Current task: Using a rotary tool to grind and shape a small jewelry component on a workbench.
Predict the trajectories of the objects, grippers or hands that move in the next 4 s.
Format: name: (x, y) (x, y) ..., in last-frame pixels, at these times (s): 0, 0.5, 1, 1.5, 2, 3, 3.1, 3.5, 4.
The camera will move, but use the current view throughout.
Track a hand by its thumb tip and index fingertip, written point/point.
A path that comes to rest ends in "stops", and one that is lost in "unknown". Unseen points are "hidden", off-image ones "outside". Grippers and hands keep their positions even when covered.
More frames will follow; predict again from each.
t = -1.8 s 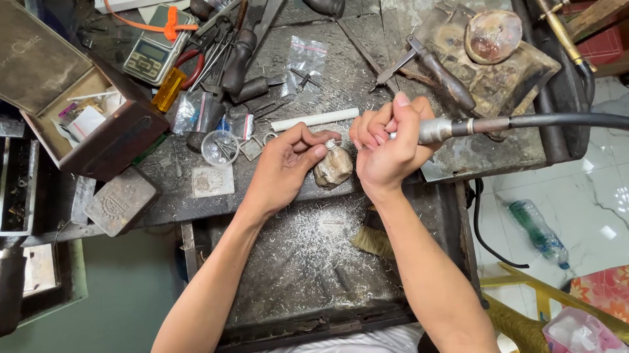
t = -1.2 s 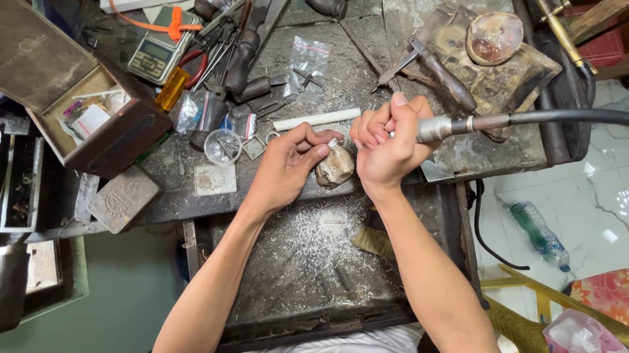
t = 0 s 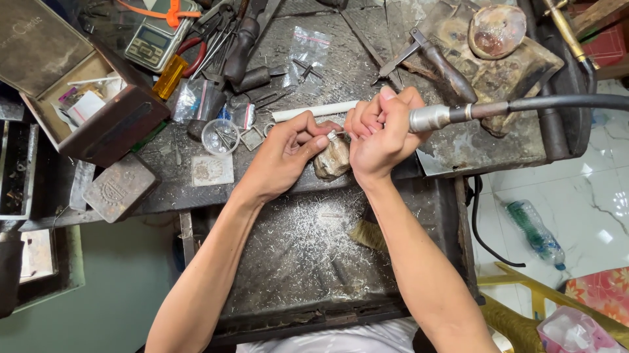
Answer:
silver rotary tool handpiece with black flexible shaft: (424, 120) (421, 118) (417, 111) (419, 111) (450, 122) (432, 105) (432, 105) (446, 121) (433, 128)
right hand: (383, 88)/(386, 119) (378, 88)/(382, 119) (374, 85)/(381, 116) (376, 85)/(381, 115) (414, 88)/(412, 120) (419, 64)/(403, 93) (418, 65)/(403, 93) (429, 81)/(414, 114) (402, 92)/(397, 123)

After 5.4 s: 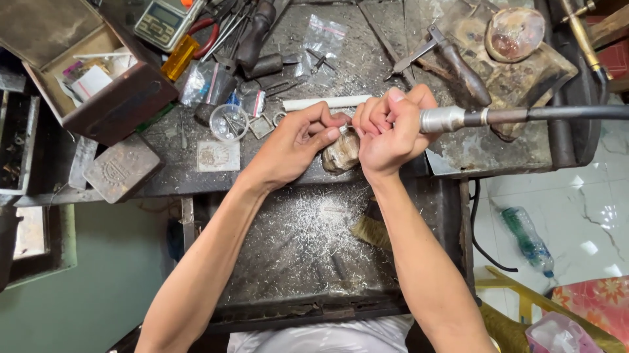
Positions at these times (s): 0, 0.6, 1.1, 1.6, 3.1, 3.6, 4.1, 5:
silver rotary tool handpiece with black flexible shaft: (435, 121) (433, 110) (431, 111) (467, 142) (448, 122) (449, 121) (461, 127) (438, 107)
left hand: (342, 131)/(340, 135) (342, 130)/(341, 134) (340, 132)/(339, 134) (341, 136)/(342, 128) (339, 136)/(343, 121) (339, 136)/(344, 122) (339, 132)/(345, 116) (340, 130)/(340, 134)
right hand: (393, 90)/(397, 119) (385, 85)/(394, 113) (385, 86)/(392, 113) (439, 112)/(434, 132) (446, 83)/(422, 105) (448, 81)/(421, 103) (464, 88)/(433, 109) (403, 74)/(399, 107)

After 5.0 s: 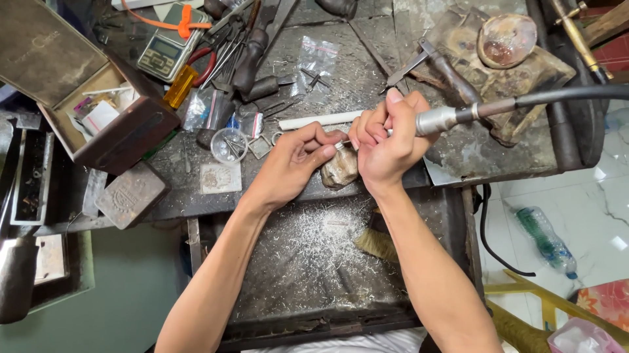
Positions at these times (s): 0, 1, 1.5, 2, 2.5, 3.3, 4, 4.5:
silver rotary tool handpiece with black flexible shaft: (430, 122) (423, 121) (426, 124) (441, 129) (437, 131) (432, 129) (430, 124) (428, 119)
right hand: (393, 91)/(391, 123) (376, 99)/(386, 128) (378, 100)/(387, 130) (395, 103)/(398, 131) (390, 106)/(397, 135) (385, 106)/(392, 133) (382, 102)/(391, 131) (378, 100)/(388, 127)

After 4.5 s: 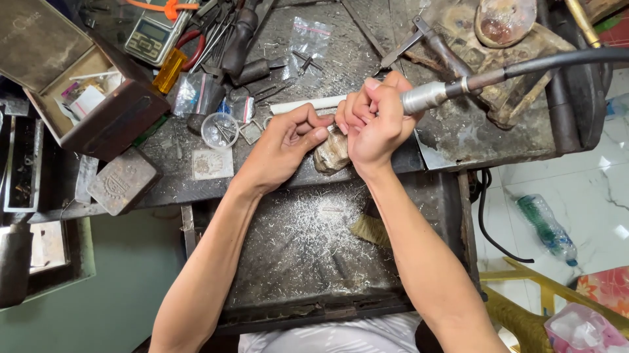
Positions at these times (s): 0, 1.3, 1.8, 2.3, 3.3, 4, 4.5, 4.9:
silver rotary tool handpiece with black flexible shaft: (418, 99) (445, 122) (445, 125) (445, 129) (445, 102) (438, 108) (444, 120) (438, 126)
small silver ring: (331, 128) (318, 130) (308, 136) (308, 136) (308, 136) (321, 132) (330, 129) (330, 130)
left hand: (328, 131)/(327, 134) (319, 141)/(318, 119) (324, 150)/(318, 139) (328, 150)/(331, 153) (348, 225)/(347, 212) (318, 144)/(317, 133) (326, 134)/(330, 124) (325, 132)/(331, 126)
right hand: (367, 81)/(378, 109) (408, 97)/(409, 124) (415, 100)/(412, 127) (410, 108)/(410, 133) (437, 65)/(423, 82) (429, 66)/(422, 77) (430, 78)/(412, 114) (409, 88)/(404, 119)

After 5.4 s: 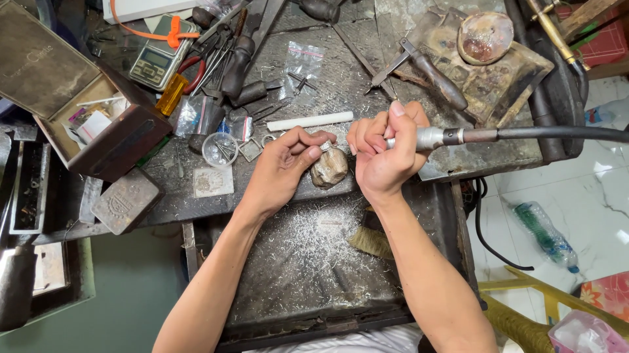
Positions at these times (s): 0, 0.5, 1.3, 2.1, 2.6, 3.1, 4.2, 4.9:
silver rotary tool handpiece with black flexible shaft: (425, 138) (423, 136) (418, 130) (414, 129) (412, 126) (443, 125) (436, 119) (430, 115)
right hand: (393, 104)/(394, 134) (391, 101)/(391, 132) (379, 102)/(384, 130) (374, 103)/(382, 130) (370, 99)/(379, 128) (407, 98)/(409, 124) (420, 84)/(412, 111) (412, 80)/(401, 104)

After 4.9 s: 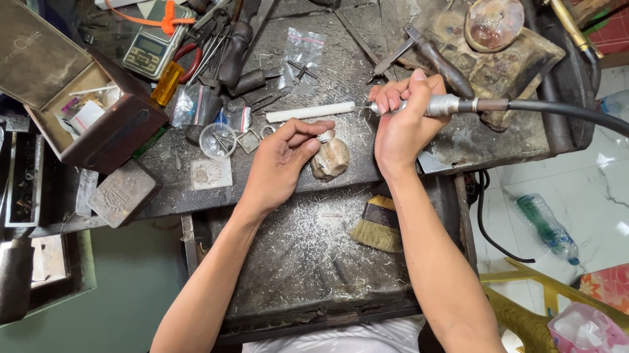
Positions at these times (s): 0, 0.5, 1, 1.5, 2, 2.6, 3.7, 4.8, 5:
silver rotary tool handpiece with black flexible shaft: (434, 106) (444, 121) (426, 123) (417, 122) (412, 124) (412, 120) (455, 120) (438, 135) (441, 134)
left hand: (318, 141)/(326, 129) (320, 141)/(328, 126) (323, 140)/(327, 138) (323, 141)/(325, 146) (323, 141)/(325, 144) (322, 139)/(325, 144) (323, 146)/(323, 141) (356, 163)/(353, 154) (329, 161)/(329, 165)
right hand: (417, 69)/(405, 94) (410, 91)/(410, 122) (388, 93)/(390, 122) (375, 93)/(380, 122) (370, 97)/(377, 124) (368, 95)/(375, 122) (412, 93)/(412, 119) (404, 115)/(407, 139) (407, 114)/(411, 138)

